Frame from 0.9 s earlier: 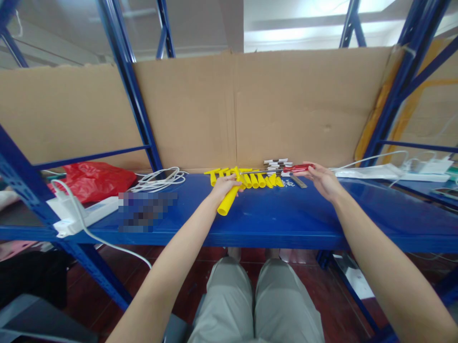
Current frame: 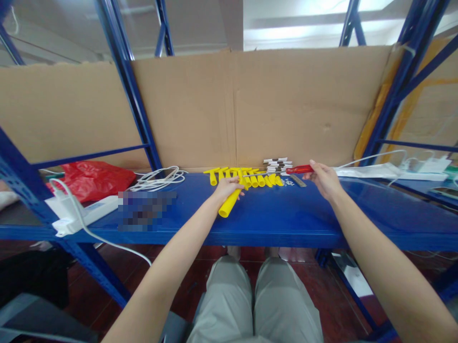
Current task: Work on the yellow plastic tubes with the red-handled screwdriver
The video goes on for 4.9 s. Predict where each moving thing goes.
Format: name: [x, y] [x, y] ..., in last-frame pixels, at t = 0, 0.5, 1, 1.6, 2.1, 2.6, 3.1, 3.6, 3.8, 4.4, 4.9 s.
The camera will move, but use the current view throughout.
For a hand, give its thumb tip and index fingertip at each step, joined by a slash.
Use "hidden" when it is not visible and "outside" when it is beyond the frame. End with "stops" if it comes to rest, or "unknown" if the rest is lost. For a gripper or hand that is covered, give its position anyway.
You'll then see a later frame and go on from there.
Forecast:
yellow plastic T-shaped scraper handle: [231, 199] [233, 200] [235, 201] [236, 202] [239, 202] [239, 202] [242, 205] [251, 206] stops
red-handled screwdriver: [293, 170] [296, 172] [298, 174] [300, 176] [301, 177] [303, 181] [303, 186] [305, 188] [305, 190] [309, 190] [310, 190]
left hand: [244, 187]/[242, 178] [246, 189]/[244, 178] [247, 189]/[246, 179] [249, 189]/[248, 178] [248, 187]/[250, 180] [247, 186]/[249, 180] [252, 194]/[249, 189] [254, 195]/[253, 190] [254, 195]/[253, 190] [252, 195]/[252, 191] [251, 193]/[253, 194]
right hand: [307, 158]/[308, 170] [312, 155]/[306, 166] [312, 156]/[311, 172] [312, 160]/[314, 172] [313, 170]/[314, 172] [316, 172]/[318, 176] [311, 178]/[315, 182] [312, 181]/[312, 187] [314, 184]/[313, 188] [324, 188]/[319, 186] [327, 189]/[321, 186]

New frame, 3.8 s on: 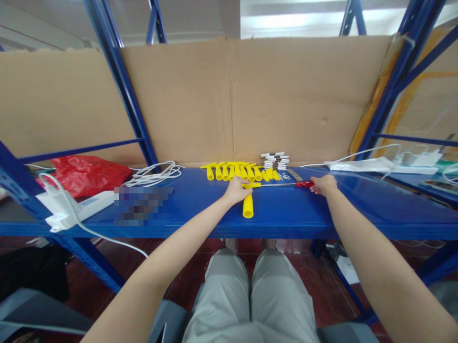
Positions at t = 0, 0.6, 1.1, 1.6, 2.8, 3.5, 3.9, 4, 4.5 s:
red-handled screwdriver: [301, 184] [305, 184] [306, 184] [305, 181] [314, 181] stops
left hand: [250, 190]/[250, 185] [248, 189]/[249, 186] [248, 187]/[250, 189] [244, 184]/[248, 183] stops
right hand: [309, 179]/[309, 182] [320, 183]/[315, 180] [322, 183]/[317, 180] [321, 180]/[315, 179] [278, 158]/[284, 157] [281, 160]/[284, 156] [275, 156]/[284, 151] [275, 157]/[281, 155] [280, 157]/[283, 160]

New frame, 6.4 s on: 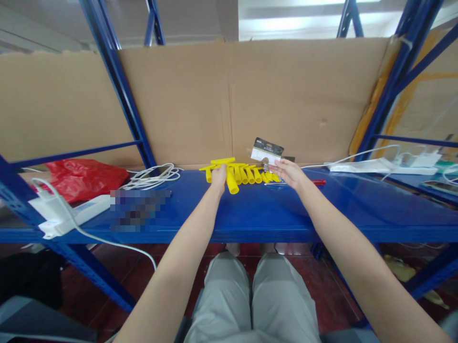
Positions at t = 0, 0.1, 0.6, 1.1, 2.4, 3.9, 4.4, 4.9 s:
yellow plastic T-shaped scraper handle: [230, 175] [228, 175] [204, 168] [216, 165] [257, 185] [258, 189] [260, 195] [262, 196]
black and white card sleeve: [267, 152] [263, 157] [254, 171] [252, 175] [246, 170] [243, 167] [244, 174] [242, 174]
left hand: [225, 165]/[228, 164] [221, 165]/[224, 164] [215, 165]/[215, 165] [226, 166]/[226, 165] [235, 165]/[235, 166] [240, 171]/[240, 167] [238, 173]/[234, 166] [237, 175]/[229, 162]
right hand: [271, 162]/[275, 161] [267, 164]/[272, 164] [261, 173]/[265, 172] [260, 175]/[262, 173] [255, 172]/[259, 173] [257, 170]/[264, 170] [247, 183]/[248, 172] [247, 186]/[244, 177]

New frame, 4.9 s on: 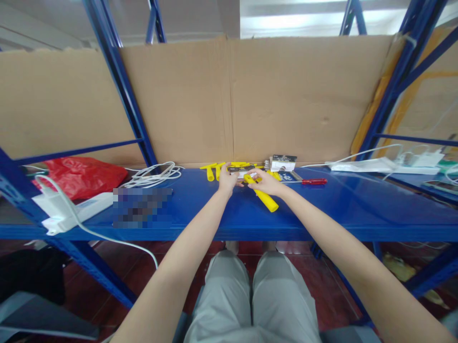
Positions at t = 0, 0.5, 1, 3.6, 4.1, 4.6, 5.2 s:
yellow plastic T-shaped scraper handle: [263, 195] [275, 189] [357, 167] [410, 191] [404, 190] [397, 188] [389, 184]
black and white card sleeve: [243, 172] [245, 171] [327, 151] [361, 171] stops
left hand: [238, 174]/[230, 161] [242, 174]/[234, 157] [243, 174]/[237, 159] [252, 178]/[249, 166] [252, 178]/[250, 166] [253, 183]/[257, 180] [241, 179]/[244, 174]
right hand: [248, 185]/[245, 176] [258, 184]/[249, 179] [331, 159]/[326, 158] [361, 184]/[360, 182] [366, 180]/[358, 183] unknown

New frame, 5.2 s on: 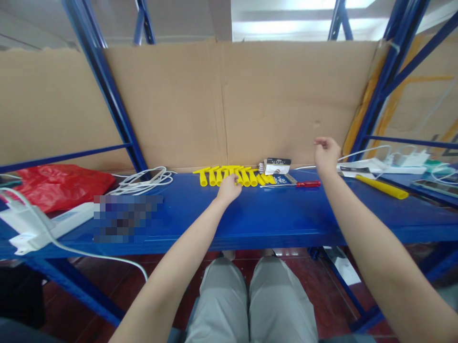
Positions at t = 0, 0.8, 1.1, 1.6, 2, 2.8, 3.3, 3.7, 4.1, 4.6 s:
yellow plastic T-shaped scraper handle: [203, 177] [201, 174] [203, 170] [213, 146] [262, 175] [249, 188] [247, 194] stops
left hand: [235, 183]/[238, 178] [207, 185]/[206, 181] [201, 178]/[200, 172] [204, 156]/[202, 153] [246, 184]/[248, 182] [243, 193]/[249, 183] [243, 197]/[247, 191] [243, 198]/[249, 194] stops
right hand: [316, 149]/[310, 143] [295, 172]/[291, 168] [294, 172]/[290, 169] [291, 171]/[287, 170] [279, 164]/[275, 171] [254, 186]/[255, 184] [287, 179]/[284, 181] [289, 182]/[285, 184] [294, 183]/[291, 183] [291, 178]/[294, 181]

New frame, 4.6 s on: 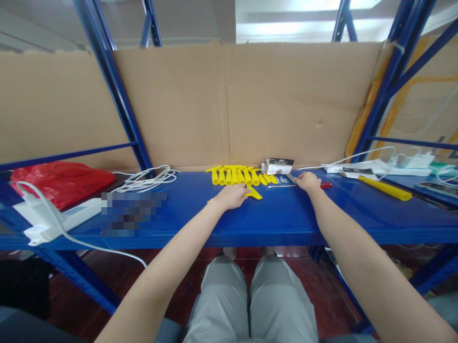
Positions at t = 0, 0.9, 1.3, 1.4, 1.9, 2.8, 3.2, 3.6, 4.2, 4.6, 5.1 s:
thin metal blade: [293, 179] [294, 179] [294, 178] [294, 179] [294, 178] [296, 178] [300, 172] [303, 169] [296, 162] [261, 181] [258, 186]
right hand: [293, 178]/[296, 181] [289, 173]/[301, 179] [293, 176]/[303, 178] [296, 177]/[303, 178] [292, 177]/[304, 179] [291, 173]/[301, 175] [301, 173]/[301, 174] [310, 169]/[310, 163] [285, 169]/[287, 167] [256, 188]/[267, 189] [256, 191]/[265, 193]

